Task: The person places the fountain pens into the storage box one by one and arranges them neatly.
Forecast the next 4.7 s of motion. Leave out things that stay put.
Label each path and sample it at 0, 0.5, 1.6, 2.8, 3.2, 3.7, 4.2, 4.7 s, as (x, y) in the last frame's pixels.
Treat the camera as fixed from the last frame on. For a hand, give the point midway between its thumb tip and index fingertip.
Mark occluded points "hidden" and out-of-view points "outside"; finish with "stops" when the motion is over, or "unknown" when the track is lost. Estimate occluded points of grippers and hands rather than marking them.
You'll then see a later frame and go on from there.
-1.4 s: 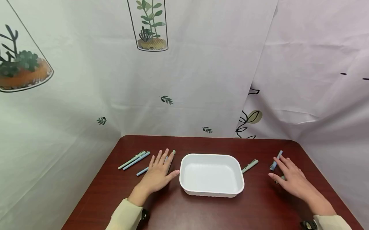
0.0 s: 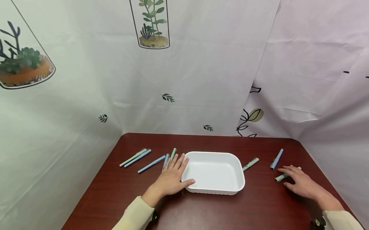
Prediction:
light green fountain pen: (285, 176) (285, 177) (281, 176) (258, 169) (249, 169) (242, 167) (235, 166) (228, 166)
right hand: (282, 180) (283, 181) (276, 170) (253, 164) (245, 163) (237, 162) (230, 161) (224, 162)

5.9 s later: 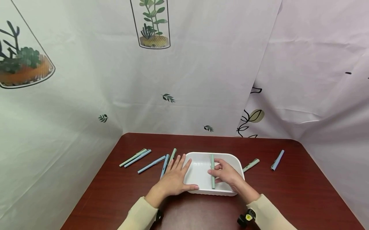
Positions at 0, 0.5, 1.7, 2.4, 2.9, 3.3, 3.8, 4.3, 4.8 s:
light green fountain pen: (213, 171) (208, 171) (198, 172) (193, 172) stops
right hand: (208, 168) (203, 169) (192, 172) (189, 175) (189, 174) (190, 173) (190, 173) (196, 171) (206, 168)

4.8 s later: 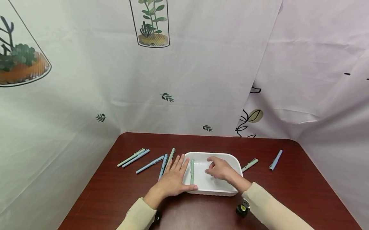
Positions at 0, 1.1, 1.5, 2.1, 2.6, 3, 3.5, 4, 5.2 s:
light green fountain pen: (249, 165) (249, 165) (249, 165) (249, 165) (250, 166) (249, 168) (253, 172) (255, 173) (255, 169)
right hand: (205, 168) (247, 156) (256, 157) (257, 161) (252, 166) (253, 164) (252, 166) (252, 172) (254, 160)

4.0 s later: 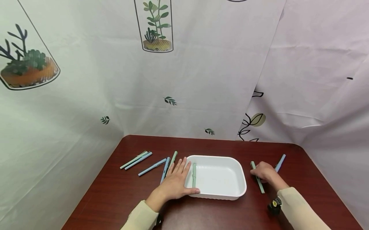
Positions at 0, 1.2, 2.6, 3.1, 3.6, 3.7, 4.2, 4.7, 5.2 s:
light green fountain pen: (258, 177) (258, 173) (242, 169) (234, 170) (225, 172) (223, 173) (214, 175) (207, 175) (204, 177)
right hand: (255, 175) (256, 164) (241, 159) (232, 161) (222, 164) (220, 164) (211, 168) (204, 170) (199, 171)

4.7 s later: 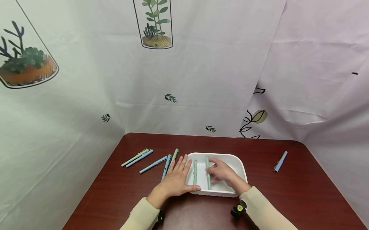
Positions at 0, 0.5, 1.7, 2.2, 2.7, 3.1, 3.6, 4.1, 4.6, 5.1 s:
right hand: (205, 167) (200, 169) (198, 171) (201, 170) (210, 164) (222, 159) (239, 153) (254, 151) (264, 153) (274, 154)

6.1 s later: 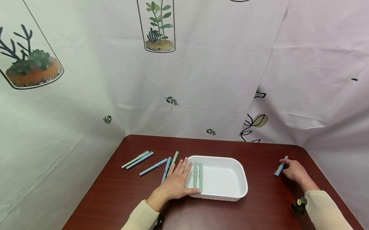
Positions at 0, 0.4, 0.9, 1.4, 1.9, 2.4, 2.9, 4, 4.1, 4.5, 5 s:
light blue fountain pen: (281, 166) (278, 167) (269, 171) (262, 168) (264, 170) (260, 163) (250, 162) (240, 171) (237, 170) (231, 170) (225, 169)
right hand: (284, 169) (279, 170) (270, 172) (265, 168) (264, 161) (260, 159) (252, 157) (235, 158) (233, 158) (228, 159) (223, 161)

